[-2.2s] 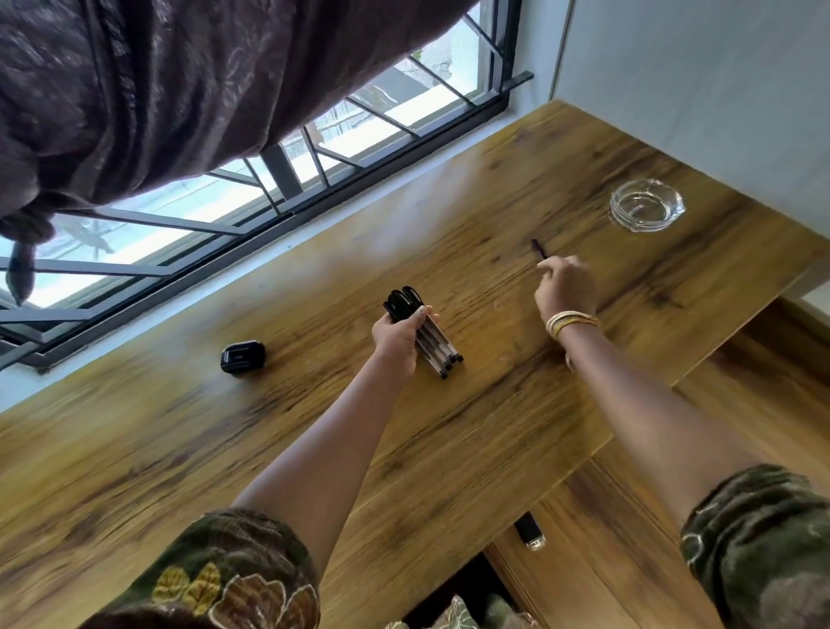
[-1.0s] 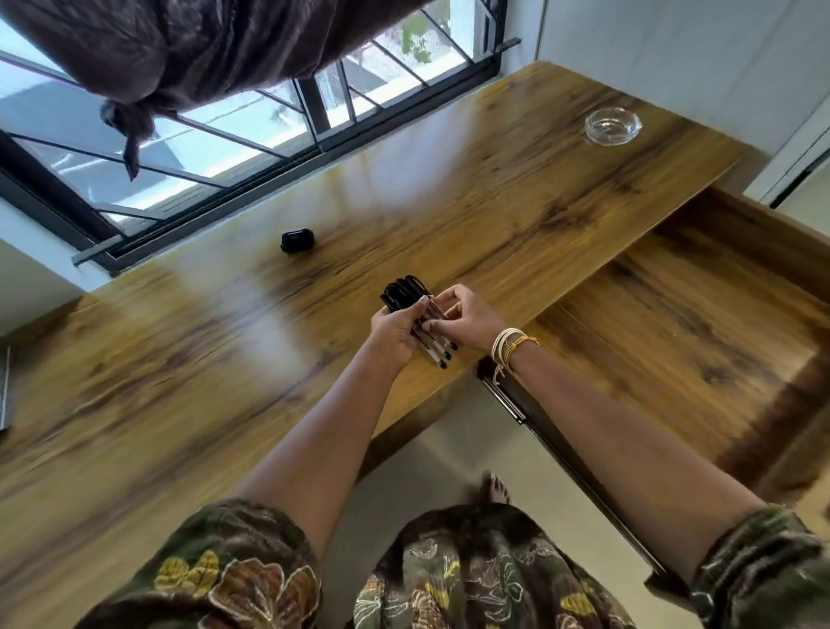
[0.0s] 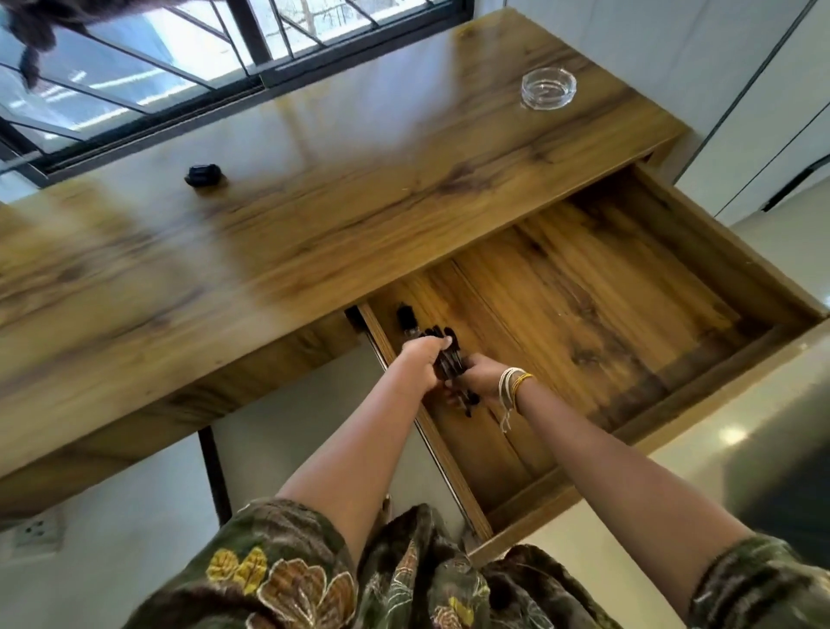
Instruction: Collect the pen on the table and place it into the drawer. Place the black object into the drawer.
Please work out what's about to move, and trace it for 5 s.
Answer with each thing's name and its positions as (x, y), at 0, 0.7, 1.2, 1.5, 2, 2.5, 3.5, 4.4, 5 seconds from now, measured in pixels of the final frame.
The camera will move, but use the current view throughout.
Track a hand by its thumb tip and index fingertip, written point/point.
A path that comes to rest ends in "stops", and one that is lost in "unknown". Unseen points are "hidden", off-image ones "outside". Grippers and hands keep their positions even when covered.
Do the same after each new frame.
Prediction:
bunch of black pens: (450, 367) (452, 378) (462, 381) (455, 385) stops
black earbud case: (204, 175) (204, 175) (204, 175) (204, 175) (204, 175) (204, 175) (204, 175) (215, 194) (286, 281)
left hand: (457, 344)/(443, 349) (413, 322)/(413, 354) (421, 328)/(426, 366) (412, 326)/(417, 363) (410, 304)/(409, 298) (279, 300)/(283, 286) (191, 236)/(176, 222) (196, 245)/(179, 234) (251, 330)/(240, 307)
right hand: (452, 386)/(447, 384) (464, 397)/(469, 391) (479, 370)/(477, 369) (478, 381)/(473, 376) (467, 344)/(457, 340) (335, 297)/(327, 298) (224, 210)/(222, 196) (212, 210)/(219, 182) (285, 302)/(279, 267)

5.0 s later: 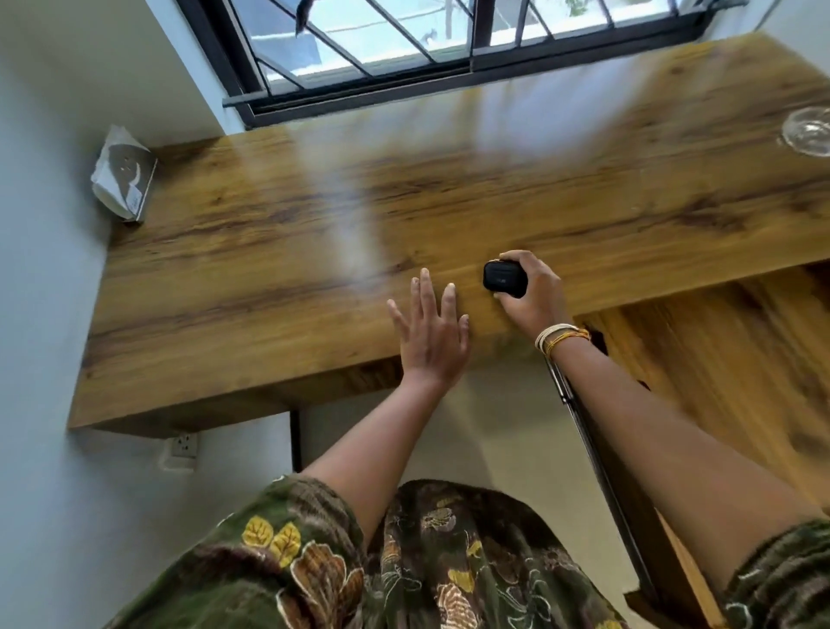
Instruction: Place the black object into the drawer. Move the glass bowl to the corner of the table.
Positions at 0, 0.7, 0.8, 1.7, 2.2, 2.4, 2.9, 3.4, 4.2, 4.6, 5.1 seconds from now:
black earbud case: (504, 276) (652, 398) (690, 427) (676, 516) (687, 526) stops
clear glass bowl: (809, 131) (809, 131) (809, 131) (809, 131) (809, 131) (809, 131) (809, 131) (809, 131) (809, 131) (814, 134) (755, 153)
left hand: (463, 318)/(448, 290) (598, 420)/(557, 387) (634, 447)/(583, 417) (678, 513)/(615, 474) (689, 506)/(626, 458) (676, 465)/(619, 422) (533, 322)/(512, 291) (507, 254)/(495, 228) (626, 169)/(616, 149) (627, 164)/(621, 145) (622, 164)/(620, 142)
right hand: (498, 297)/(504, 261) (650, 430)/(658, 388) (687, 460)/(692, 415) (699, 538)/(670, 494) (698, 532)/(684, 486) (692, 457)/(688, 449) (591, 312)/(586, 300) (572, 257)/(573, 248) (785, 125)/(816, 123) (821, 125)/(820, 142) (753, 147)/(756, 166)

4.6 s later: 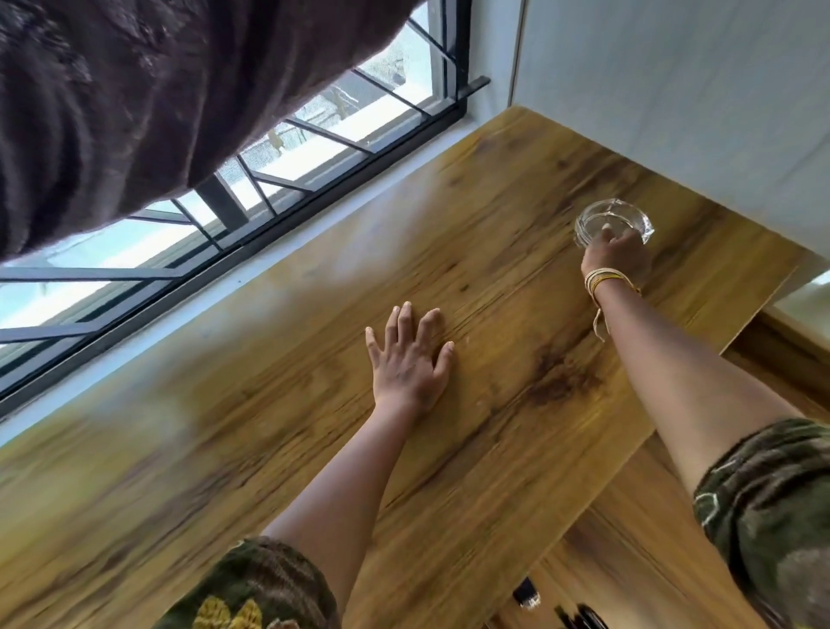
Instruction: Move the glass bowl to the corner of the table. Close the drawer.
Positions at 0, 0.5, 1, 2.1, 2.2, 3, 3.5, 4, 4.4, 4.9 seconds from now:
clear glass bowl: (613, 224) (571, 254) (393, 339) outside outside outside outside stops
left hand: (450, 344)/(435, 312) (445, 346)/(433, 311) (363, 365)/(357, 352) outside outside outside outside outside outside outside
right hand: (618, 228)/(623, 234) (566, 260)/(578, 268) (396, 348)/(411, 325) outside outside outside outside outside outside outside

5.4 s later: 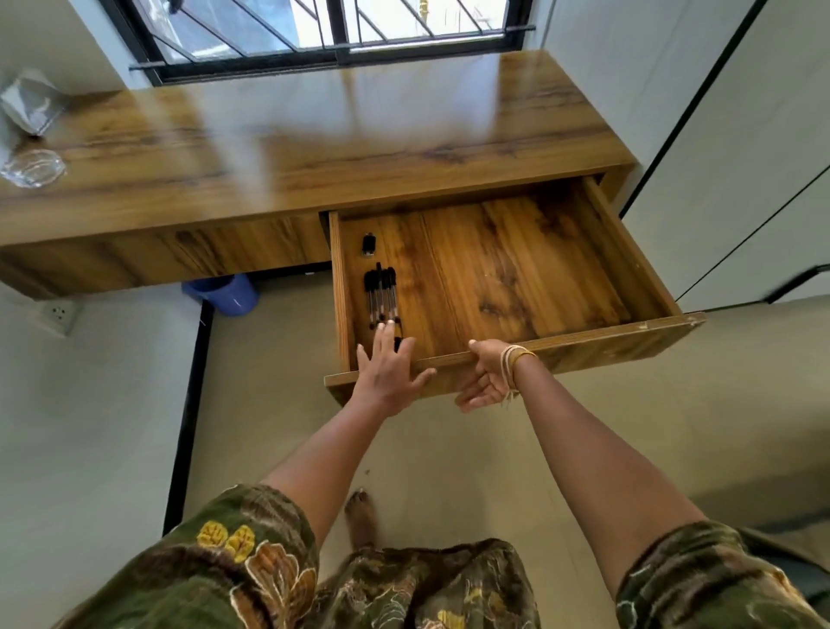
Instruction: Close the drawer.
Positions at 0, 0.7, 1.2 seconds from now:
wooden drawer: (493, 279) (479, 237) (472, 202)
left hand: (429, 369)/(412, 343) (404, 308)/(389, 272) (395, 244)/(388, 187)
right hand: (468, 345)/(459, 392) (448, 276)/(452, 287) (437, 202)/(440, 221)

